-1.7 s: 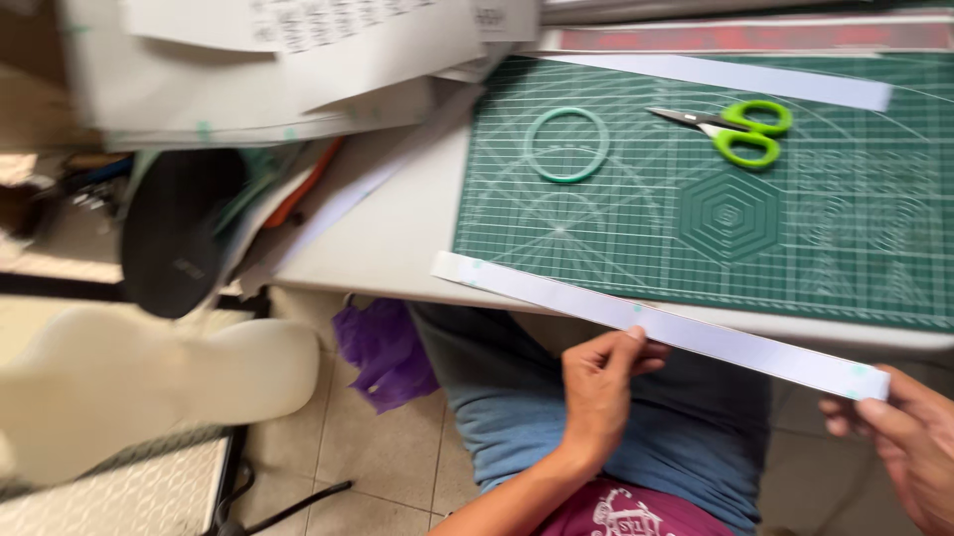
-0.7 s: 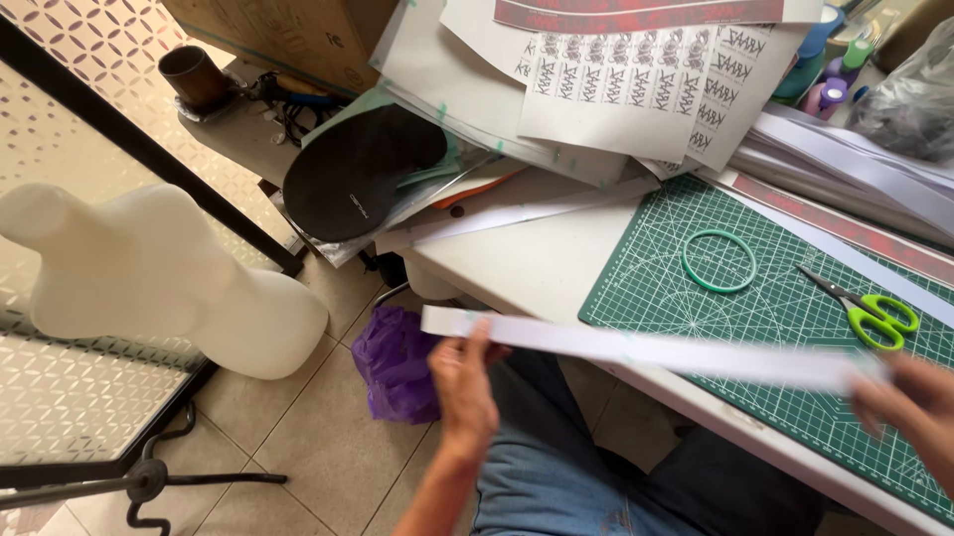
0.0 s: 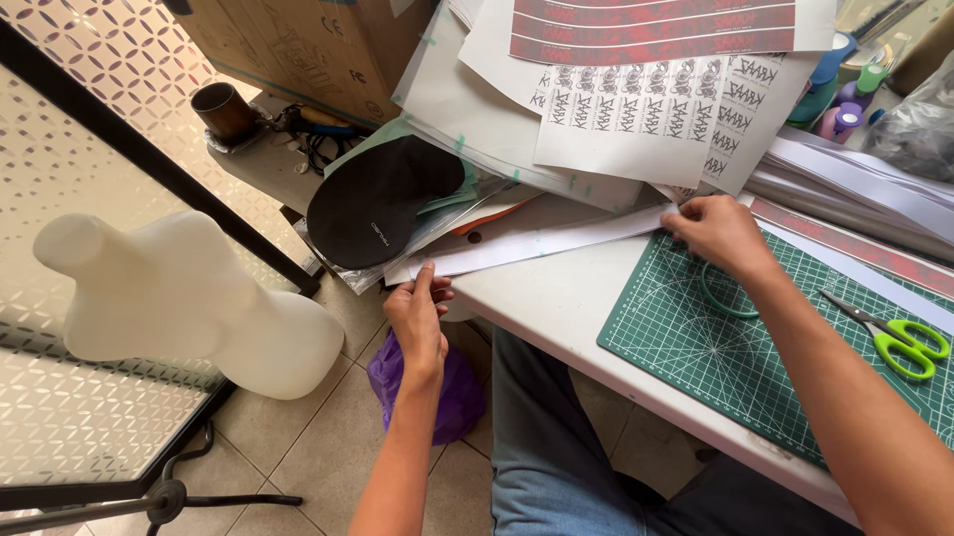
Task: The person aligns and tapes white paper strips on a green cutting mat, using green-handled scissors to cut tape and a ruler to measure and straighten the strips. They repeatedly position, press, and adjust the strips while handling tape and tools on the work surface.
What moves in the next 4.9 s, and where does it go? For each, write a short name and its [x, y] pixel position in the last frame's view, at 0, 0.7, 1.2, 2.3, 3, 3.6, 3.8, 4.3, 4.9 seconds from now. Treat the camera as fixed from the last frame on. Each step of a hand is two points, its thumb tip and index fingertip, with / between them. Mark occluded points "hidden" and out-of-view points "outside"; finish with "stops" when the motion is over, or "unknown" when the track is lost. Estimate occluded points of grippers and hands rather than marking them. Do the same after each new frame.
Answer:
white strip with green tape tabs: [537, 243] [518, 253] stops
red printed paper strip: [857, 249] [857, 249] [857, 249] [878, 259] [826, 324] [810, 421] [816, 423] stops
left hand: [427, 243]/[447, 263] [362, 305]/[356, 286] [699, 169]/[692, 157] [819, 218]/[866, 205] [753, 280]/[779, 273] [704, 415]/[705, 364] [697, 417]/[701, 366] [700, 427]/[696, 370] [695, 427]/[693, 373]
right hand: [644, 209]/[654, 213] [845, 376]/[854, 360] outside [929, 271]/[941, 250] outside outside outside outside outside

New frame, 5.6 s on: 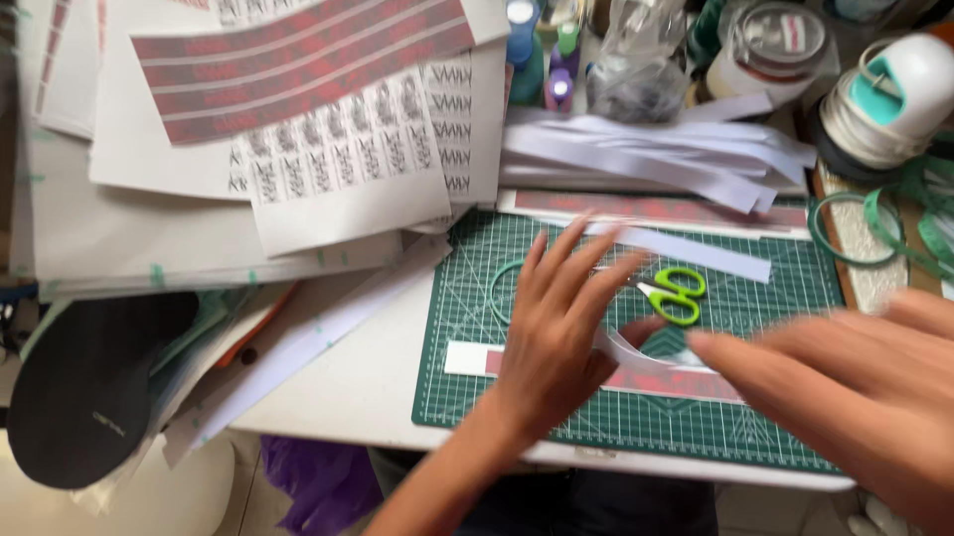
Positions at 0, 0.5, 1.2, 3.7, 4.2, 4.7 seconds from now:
plain white strip: [656, 362] [667, 423] [633, 410] [640, 392] [650, 408] [625, 412]
left hand: [644, 329]/[629, 284] [514, 444]/[488, 412] [453, 395]/[460, 387] [475, 380]/[464, 356] [466, 386]/[459, 365] [443, 412]/[437, 394]
right hand: [755, 392]/[720, 342] [812, 435]/[800, 420] [856, 442]/[838, 412] unknown

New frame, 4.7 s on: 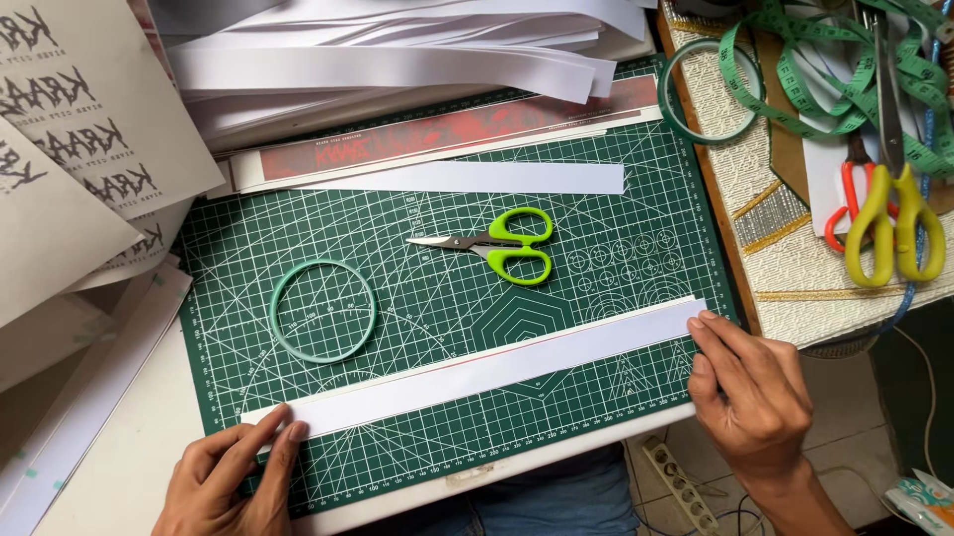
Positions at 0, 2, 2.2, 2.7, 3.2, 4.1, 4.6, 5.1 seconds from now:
plain white strip: [499, 369] [527, 356] [515, 360] [522, 356] [523, 358] [525, 358] [523, 358] [507, 363]
left hand: [298, 439]/[285, 420] [290, 424]/[275, 406] [289, 426]/[273, 409] [550, 466]/[498, 382] [550, 471]/[495, 383] [544, 458]/[495, 375] [542, 463]/[495, 375] [543, 483]/[491, 377]

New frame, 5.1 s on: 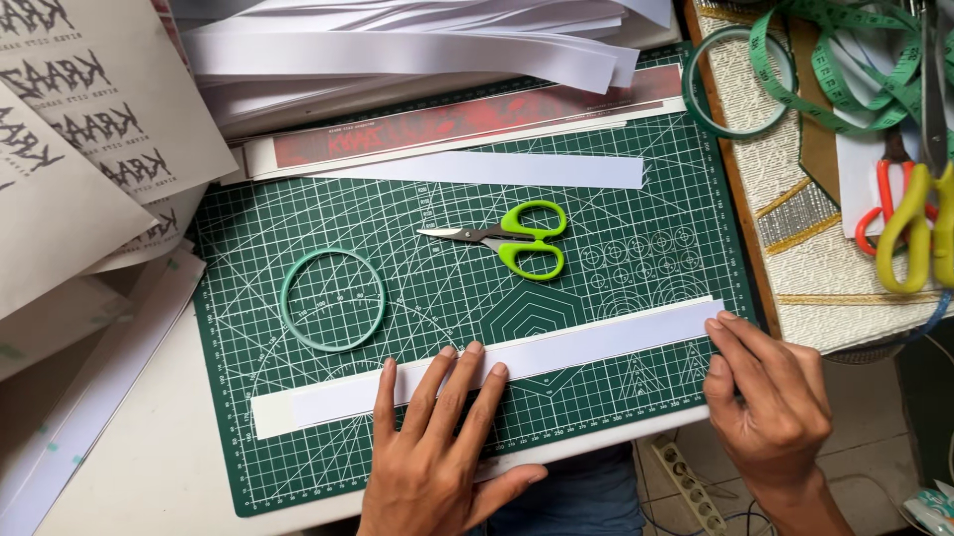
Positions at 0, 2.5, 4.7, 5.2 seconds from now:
plain white strip: [514, 357] [538, 347] [516, 354] [518, 352]
left hand: [547, 480]/[498, 371] [350, 484]/[302, 411] [342, 480]/[305, 402] [348, 481]/[309, 401]

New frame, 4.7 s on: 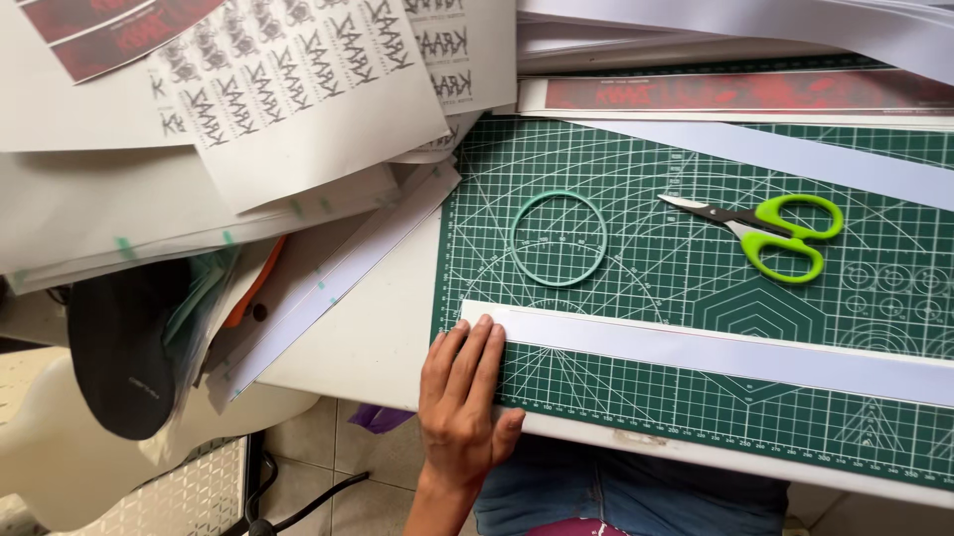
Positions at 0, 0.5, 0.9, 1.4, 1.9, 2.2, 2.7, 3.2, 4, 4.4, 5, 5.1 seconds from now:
green-handled scissors: [756, 229] [756, 229] [756, 229] [756, 229] [753, 213] [807, 258] outside outside outside outside outside outside
thin green tape roll: [558, 238] [558, 238] [558, 238] [558, 238] [561, 208] [627, 352] outside outside outside outside outside outside
left hand: [520, 404]/[496, 327] [524, 406]/[499, 327] [520, 410]/[501, 328] [580, 317]/[546, 254] [598, 235]/[572, 154] [659, 394]/[655, 274] outside outside outside outside outside outside

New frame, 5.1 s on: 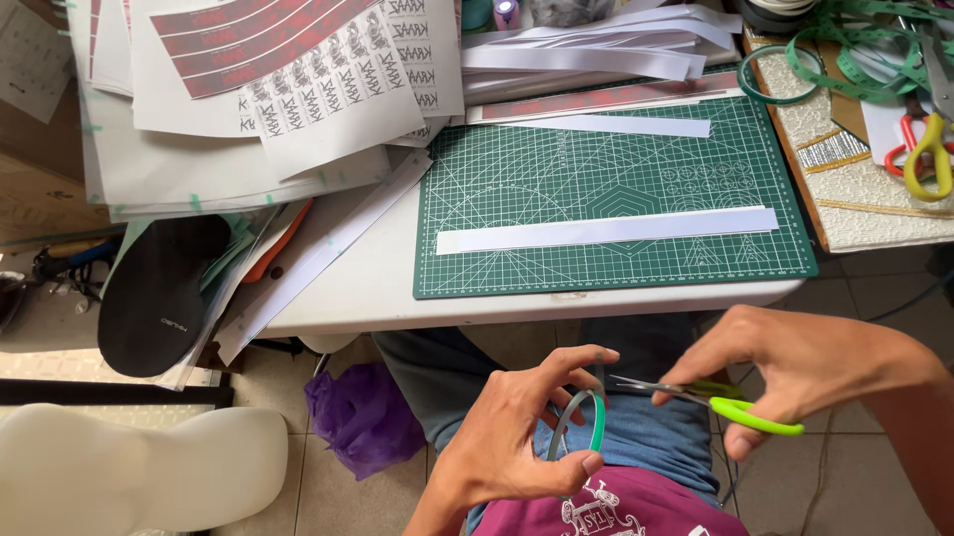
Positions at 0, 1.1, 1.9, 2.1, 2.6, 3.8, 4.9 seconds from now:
green-handled scissors: [704, 398] [693, 333] [635, 339] [635, 338] [628, 341] [668, 395] [697, 378]
thin green tape roll: [575, 433] [578, 407] [589, 405] [588, 411] [593, 422] [575, 424] [567, 404]
left hand: [593, 465]/[607, 349] [601, 444]/[582, 313] [611, 447]/[594, 347] [612, 452]/[598, 352] [609, 461]/[602, 358] [588, 461]/[589, 356] [586, 442]/[563, 321]
right hand: [745, 466]/[660, 397] [672, 381]/[649, 341] [609, 376]/[613, 322] [611, 373]/[616, 318] [606, 378]/[607, 315] [686, 460]/[628, 405] [691, 447]/[631, 378]

